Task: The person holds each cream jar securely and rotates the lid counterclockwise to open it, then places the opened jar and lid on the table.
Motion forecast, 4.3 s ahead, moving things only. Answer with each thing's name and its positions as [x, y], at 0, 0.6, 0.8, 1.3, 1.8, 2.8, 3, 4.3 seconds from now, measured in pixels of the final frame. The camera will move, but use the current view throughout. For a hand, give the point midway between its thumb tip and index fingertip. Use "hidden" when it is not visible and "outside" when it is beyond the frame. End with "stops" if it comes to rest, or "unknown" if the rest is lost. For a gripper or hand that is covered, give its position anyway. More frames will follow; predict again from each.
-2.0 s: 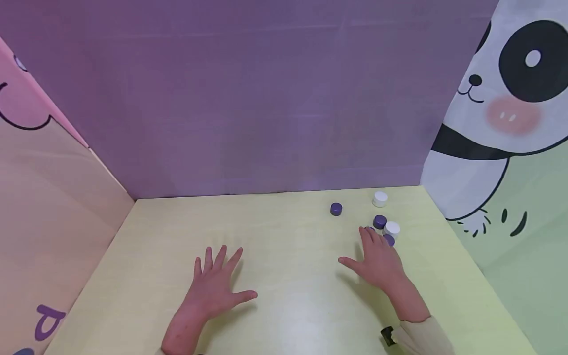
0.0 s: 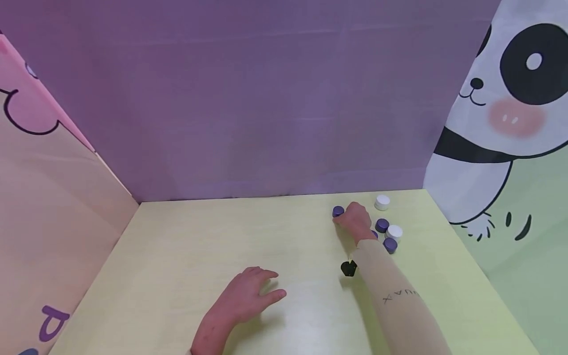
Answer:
purple cream jar base: [338, 214] [338, 213] [337, 212] [327, 223] [320, 236] [305, 255] [305, 256] [297, 262]
purple jar lid with white liner: [338, 209] [337, 209] [337, 207] [325, 218] [318, 231] [300, 252] [299, 253] [289, 260]
left hand: [273, 280] [269, 286] [266, 286] [257, 281] [256, 274] [275, 256] [279, 253] [286, 262]
right hand: [332, 217] [330, 214] [329, 212] [318, 222] [311, 235] [295, 254] [293, 255] [283, 263]

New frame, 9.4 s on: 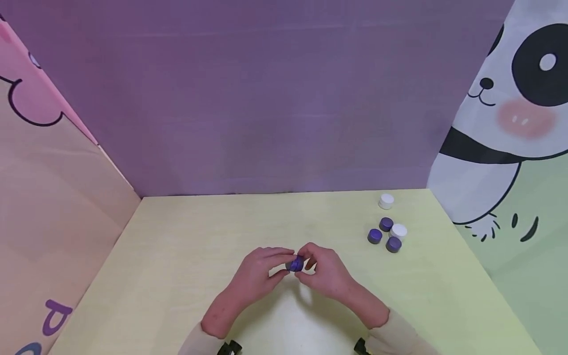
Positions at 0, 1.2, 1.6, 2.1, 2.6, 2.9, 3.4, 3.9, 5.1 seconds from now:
purple jar lid with white liner: [290, 264] [288, 264] [287, 264] [289, 266] [289, 264] [288, 267] [288, 268] [288, 268] [262, 266]
left hand: [286, 263] [283, 263] [282, 262] [282, 264] [285, 263] [282, 264] [282, 267] [282, 267] [260, 264]

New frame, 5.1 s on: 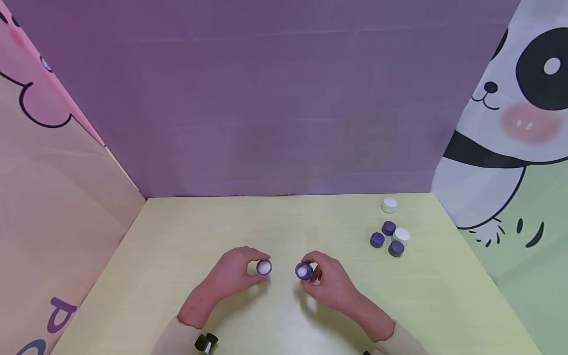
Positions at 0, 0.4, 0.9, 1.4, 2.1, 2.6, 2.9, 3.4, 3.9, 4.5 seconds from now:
purple cream jar base: [304, 271] [303, 272] [307, 274] [307, 277] [308, 277] [310, 277] [310, 276] [322, 258] [333, 230] [333, 213]
purple jar lid with white liner: [264, 267] [246, 256] [224, 245] [214, 232] stops
left hand: [262, 266] [244, 256] [223, 245] [212, 231] [214, 226] [213, 228] [214, 228] [208, 230] [207, 232] [224, 238]
right hand: [293, 271] [293, 272] [296, 272] [296, 275] [298, 276] [299, 277] [300, 276] [311, 258] [321, 230] [322, 214]

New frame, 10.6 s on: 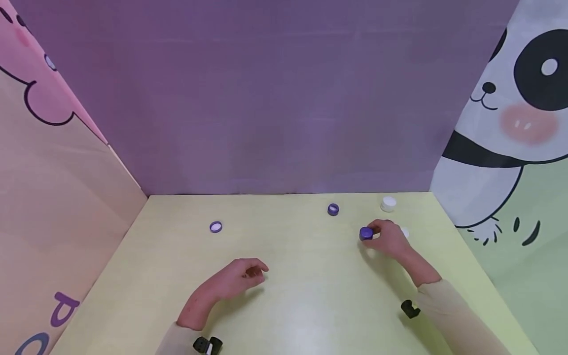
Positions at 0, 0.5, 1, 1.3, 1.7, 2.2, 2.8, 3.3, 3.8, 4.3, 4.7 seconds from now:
purple cream jar with lid: [367, 234] [347, 246] [331, 259] [327, 264] [317, 270] [308, 272] [301, 277] [301, 277] [300, 280] [298, 276] [301, 275]
left hand: [259, 272] [262, 268] [268, 267] [274, 266] [282, 266] [292, 265] [294, 277] [293, 277] [291, 283] [289, 275] [290, 277]
right hand: [354, 235] [337, 246] [320, 259] [317, 264] [308, 271] [299, 274] [290, 279] [292, 281] [291, 283] [289, 279] [292, 277]

